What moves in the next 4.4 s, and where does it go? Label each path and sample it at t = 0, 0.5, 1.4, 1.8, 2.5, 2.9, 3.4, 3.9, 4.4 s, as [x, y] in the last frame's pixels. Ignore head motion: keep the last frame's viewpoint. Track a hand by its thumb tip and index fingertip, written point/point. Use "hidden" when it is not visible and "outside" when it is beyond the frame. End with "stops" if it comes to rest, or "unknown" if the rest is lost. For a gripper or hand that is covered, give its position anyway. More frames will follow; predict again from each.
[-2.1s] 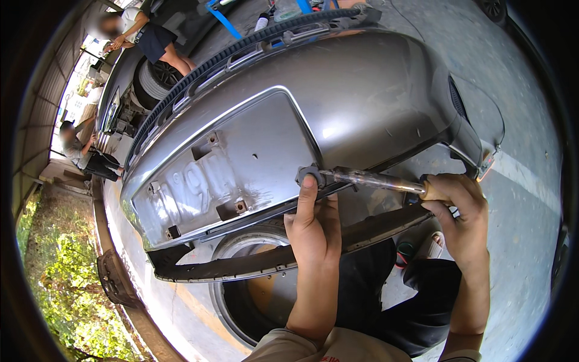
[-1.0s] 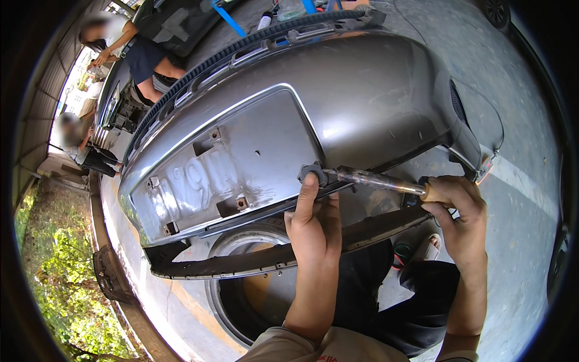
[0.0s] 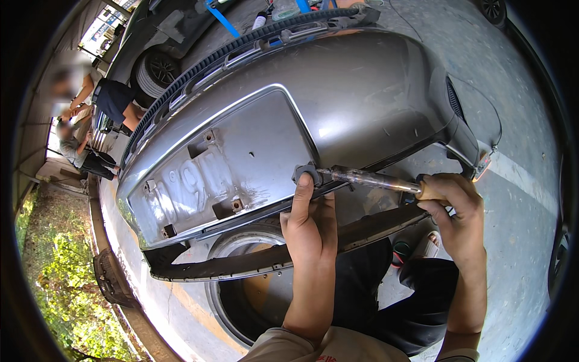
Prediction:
soldering iron with wooden handle: [389, 183] [390, 183] [388, 184] [388, 184] [385, 185] [405, 175] [411, 173] [399, 166] [383, 179]
left hand: [303, 178]/[300, 173] [304, 178]/[301, 172] [304, 179]/[301, 173] [304, 178]/[301, 173] [300, 178]/[297, 173] [317, 170]/[317, 163] [325, 167]/[326, 161] [312, 173]/[307, 166] [301, 178]/[298, 171]
right hand: [423, 204]/[429, 182] [425, 204]/[430, 183] [424, 205]/[428, 185] [424, 205]/[428, 187] [423, 206]/[429, 186] [437, 193]/[444, 181] [441, 192]/[448, 178] [431, 192]/[439, 176] [419, 199]/[425, 179]

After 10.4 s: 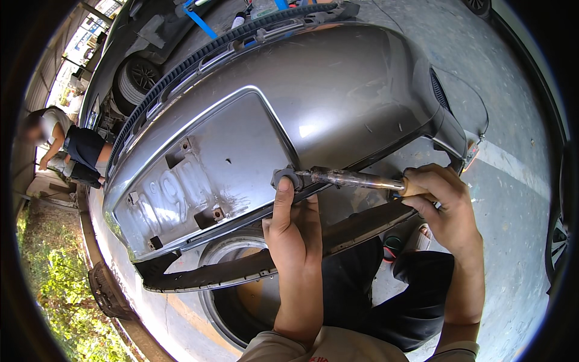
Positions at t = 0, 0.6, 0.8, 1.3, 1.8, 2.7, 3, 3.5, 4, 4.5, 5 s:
soldering iron with wooden handle: [370, 181] [371, 180] [371, 180] [370, 180] [383, 176] [389, 170] [389, 172] [377, 172] [330, 224] [289, 151] [266, 136]
left hand: [283, 183]/[280, 177] [285, 183]/[281, 177] [284, 183]/[282, 176] [283, 182]/[281, 175] [293, 177]/[291, 169] [295, 175]/[292, 167] [296, 176]/[294, 168] [266, 191]/[259, 181] [241, 204]/[241, 193] [244, 203]/[246, 191] [249, 194]/[253, 187]
right hand: [407, 201]/[412, 180] [408, 199]/[413, 183] [409, 199]/[414, 183] [409, 199]/[414, 182] [422, 192]/[428, 179] [427, 190]/[435, 171] [426, 191]/[434, 172] [410, 209]/[418, 183] [364, 294]/[366, 257] [275, 204]/[297, 203] [262, 188]/[279, 175]

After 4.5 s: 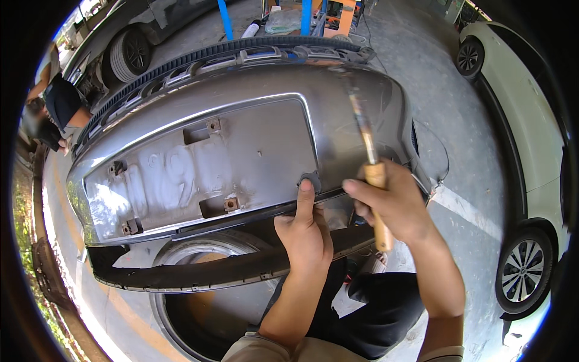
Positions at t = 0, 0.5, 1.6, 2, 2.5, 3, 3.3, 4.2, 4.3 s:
soldering iron with wooden handle: [369, 148] [338, 132] [418, 162] [410, 171] [392, 199] [380, 211] [372, 215] [367, 228] [368, 225]
left hand: [306, 185]/[297, 177] [311, 177]/[308, 174] [358, 162]/[349, 156] [356, 165]/[337, 157] [341, 170]/[325, 165] [327, 176]/[309, 167] [315, 183]/[294, 172] [305, 195]/[286, 182] [305, 194]/[285, 181]
right hand: [347, 187]/[360, 190] [326, 175]/[339, 168] [421, 194]/[420, 178] [417, 208]/[415, 185] [402, 236]/[398, 216] [388, 250]/[385, 229] [379, 256]/[378, 232] [384, 270]/[396, 255] [383, 269]/[396, 253]

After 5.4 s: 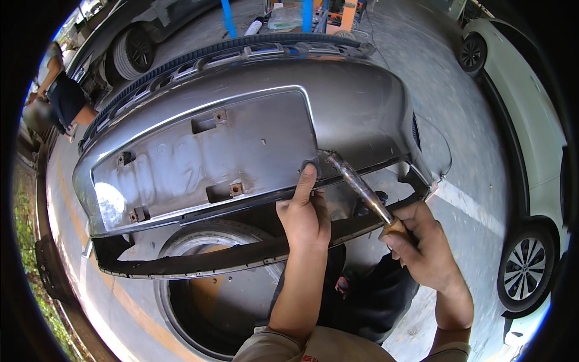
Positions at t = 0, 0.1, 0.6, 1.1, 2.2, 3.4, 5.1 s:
soldering iron with wooden handle: [372, 200] [367, 202] [361, 188] [358, 199] [348, 201] [345, 200] [344, 198]
left hand: [312, 168]/[295, 159] [310, 170]/[293, 160] [299, 177]/[279, 165] [297, 175]/[281, 164] [292, 181]/[278, 170] stops
right hand: [388, 237]/[400, 223] [385, 239]/[397, 224] [388, 225]/[404, 205] [382, 236]/[400, 218] [376, 233]/[391, 213] [375, 234]/[388, 215] [372, 229]/[387, 209]

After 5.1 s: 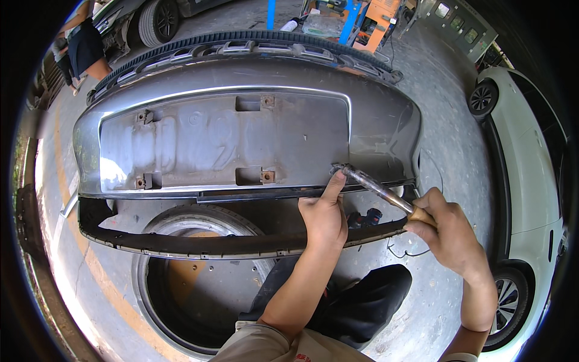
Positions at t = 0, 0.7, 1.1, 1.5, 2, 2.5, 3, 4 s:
soldering iron with wooden handle: [390, 195] [389, 196] [391, 197] [392, 194] [395, 191] [408, 182] [408, 198] [403, 207]
left hand: [342, 173]/[325, 160] [342, 173]/[325, 160] [342, 174]/[325, 161] [341, 173]/[326, 161] [341, 173]/[325, 162] [342, 171]/[324, 159] [348, 170]/[327, 157] [357, 167]/[338, 156]
right hand: [409, 225]/[424, 209] [409, 226]/[424, 210] [410, 225]/[425, 211] [413, 223]/[429, 206] [423, 218]/[435, 199] [432, 206]/[443, 191] [419, 219]/[432, 206] [414, 232]/[427, 219]

